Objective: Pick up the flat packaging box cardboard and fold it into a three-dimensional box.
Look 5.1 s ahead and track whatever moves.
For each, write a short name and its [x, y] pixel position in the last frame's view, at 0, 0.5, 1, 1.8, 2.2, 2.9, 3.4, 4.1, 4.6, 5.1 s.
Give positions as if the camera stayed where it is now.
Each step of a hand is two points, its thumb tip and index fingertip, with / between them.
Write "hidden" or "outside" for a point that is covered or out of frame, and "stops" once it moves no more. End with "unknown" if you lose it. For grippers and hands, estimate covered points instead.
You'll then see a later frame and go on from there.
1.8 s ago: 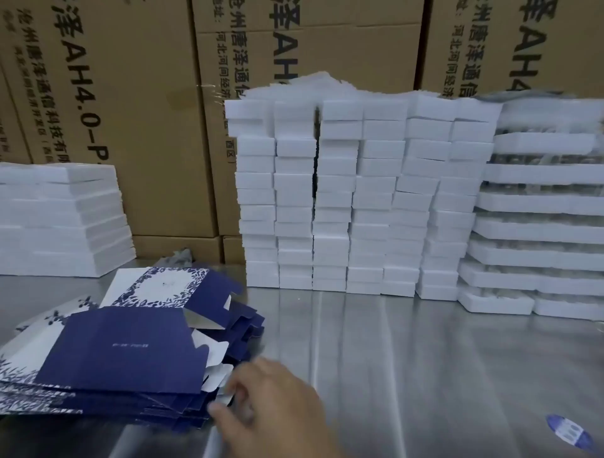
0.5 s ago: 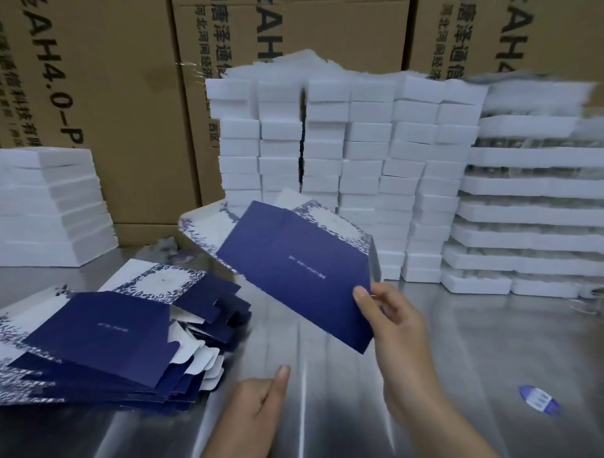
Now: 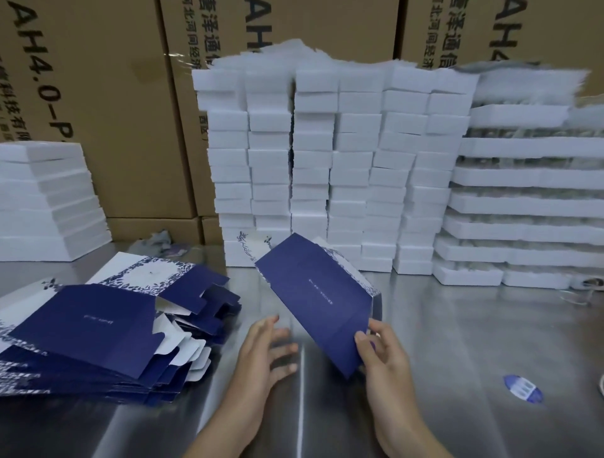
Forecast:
navy blue floral cardboard packaging box: [316, 295] [315, 294] [313, 294] [346, 284] [310, 298] [339, 343] [319, 343] [349, 321] [341, 330] [330, 322]

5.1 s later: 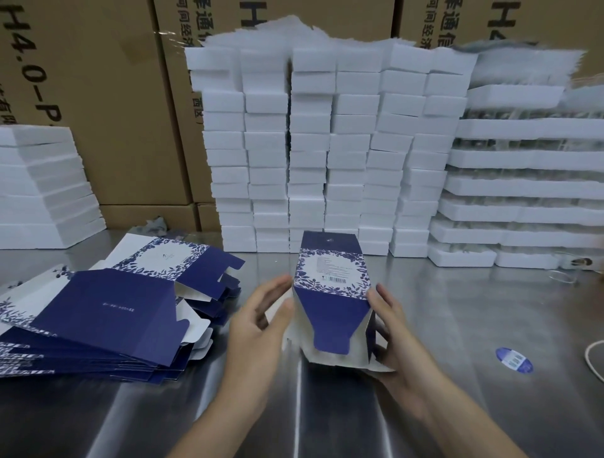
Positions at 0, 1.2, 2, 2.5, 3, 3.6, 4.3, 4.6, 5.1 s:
navy blue floral cardboard packaging box: [332, 295] [325, 312] [335, 309] [329, 300] [323, 323] [338, 319] [334, 304] [345, 318] [331, 295]
left hand: [290, 299]/[294, 275] [279, 300]/[281, 291] [276, 299]/[288, 300] [271, 300]/[286, 302] [265, 297]/[280, 302] [276, 298]/[293, 309] [263, 295]/[283, 305] [280, 299]/[297, 313] [253, 276]/[282, 276]
right hand: [368, 294]/[368, 278] [379, 290]/[363, 289] [385, 294]/[367, 305] [387, 298]/[368, 305] [375, 311]/[360, 320] [392, 292]/[371, 304] [383, 297]/[365, 311] [395, 296]/[378, 311] [382, 290]/[396, 273]

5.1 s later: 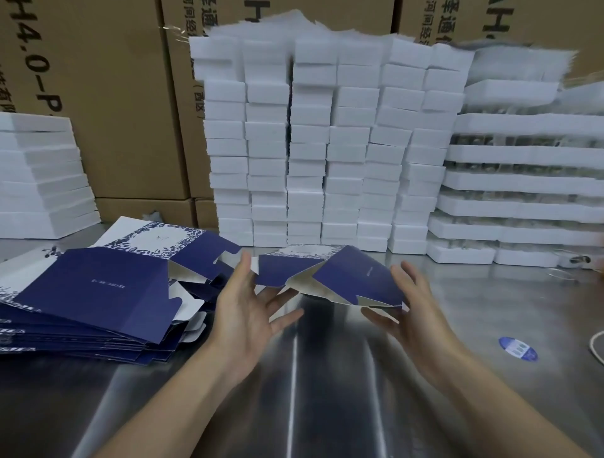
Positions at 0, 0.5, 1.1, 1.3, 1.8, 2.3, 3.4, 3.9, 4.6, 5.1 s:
navy blue floral cardboard packaging box: [330, 274] [321, 274] [333, 270] [326, 269] [326, 256] [335, 254] [342, 257] [347, 248] [310, 247] [316, 246]
left hand: [250, 248]/[280, 255] [278, 254]/[291, 252] [256, 262]/[271, 266] [260, 269]/[254, 254] [286, 284]/[291, 244] [311, 280]/[292, 247] [321, 308]/[328, 321] [326, 312]/[333, 334] [315, 304]/[331, 329] [317, 298]/[326, 333]
right hand: [383, 268]/[396, 256] [353, 293]/[361, 269] [393, 257]/[376, 263] [386, 262]/[366, 258] [384, 260]/[381, 234] [369, 270]/[427, 240] [333, 294]/[327, 324] [328, 312]/[331, 335] [327, 314]/[322, 331] [328, 310]/[316, 329]

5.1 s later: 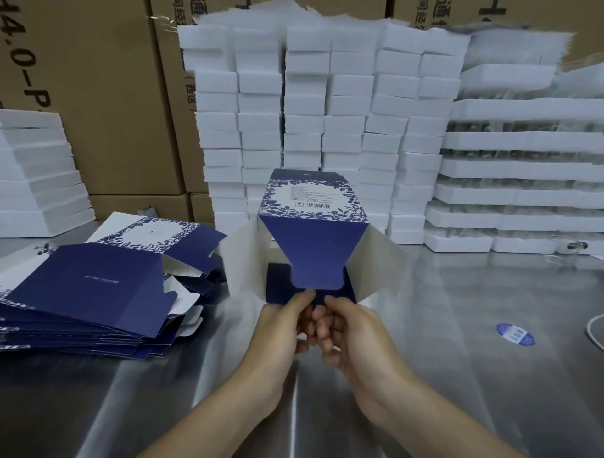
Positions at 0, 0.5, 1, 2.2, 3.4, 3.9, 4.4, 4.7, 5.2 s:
navy blue floral cardboard packaging box: [311, 236] [306, 238] [297, 248] [355, 242] [340, 228] [334, 226] [329, 227] [323, 229] [317, 229]
left hand: [313, 288]/[323, 323] [313, 294]/[319, 324] [307, 291]/[301, 322] [327, 292]/[333, 322] [315, 278]/[321, 290] [314, 277]/[319, 291] [318, 275]/[313, 292] [314, 275]/[307, 293] [315, 271]/[314, 296]
right hand: [325, 301]/[313, 319] [331, 306]/[321, 323] [317, 301]/[315, 323] [357, 272]/[361, 303] [324, 273]/[328, 293] [328, 275]/[332, 291] [334, 278]/[336, 292] [335, 278]/[338, 291] [330, 280]/[331, 293]

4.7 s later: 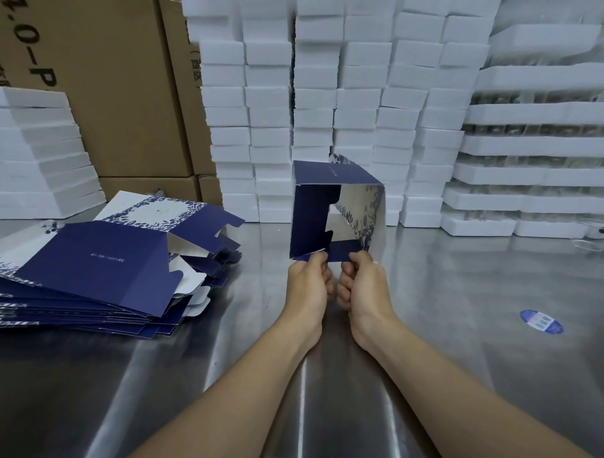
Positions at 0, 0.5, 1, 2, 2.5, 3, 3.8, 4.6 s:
navy blue floral cardboard packaging box: [335, 208] [328, 208] [314, 217] [320, 193] [344, 190] [405, 214] [342, 204] [346, 201]
left hand: [324, 257]/[317, 275] [326, 253]/[325, 278] [293, 248]/[299, 246] [313, 245]/[318, 248] [323, 249]/[320, 254] [333, 236]/[323, 222] [307, 240]/[335, 260] [331, 253]/[335, 266]
right hand: [347, 260]/[350, 273] [341, 263]/[343, 275] [378, 270]/[380, 222] [358, 239]/[364, 227] [352, 256]/[375, 228] [389, 242]/[375, 260] [331, 255]/[326, 273] [332, 251]/[327, 269]

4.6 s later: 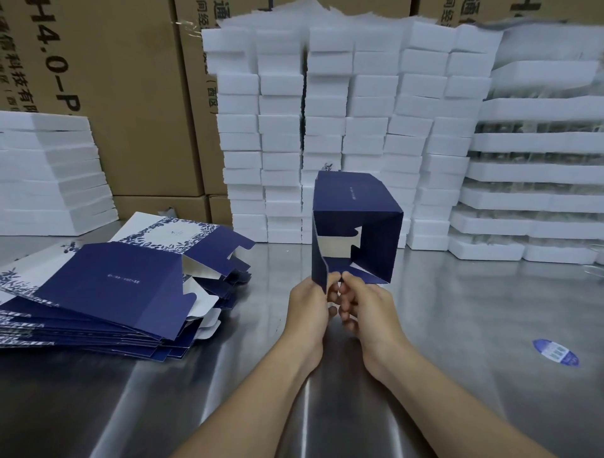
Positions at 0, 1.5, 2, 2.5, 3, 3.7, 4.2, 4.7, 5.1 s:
navy blue floral cardboard packaging box: [356, 227] [350, 228] [369, 234] [359, 270] [344, 265] [345, 258] [361, 253] [349, 244] [354, 238]
left hand: [341, 278]/[345, 291] [320, 273]/[336, 290] [329, 281]/[338, 286] [319, 288]/[311, 245] [345, 300]/[316, 242] [327, 269]/[314, 247] [340, 288]/[325, 251] [333, 277]/[318, 249] [328, 281]/[334, 306]
right hand: [342, 275]/[338, 294] [364, 279]/[355, 295] [378, 265]/[387, 249] [397, 260]/[407, 251] [388, 284]/[376, 247] [357, 276]/[369, 256] [363, 278]/[372, 260] [343, 285]/[339, 304] [349, 278]/[346, 301]

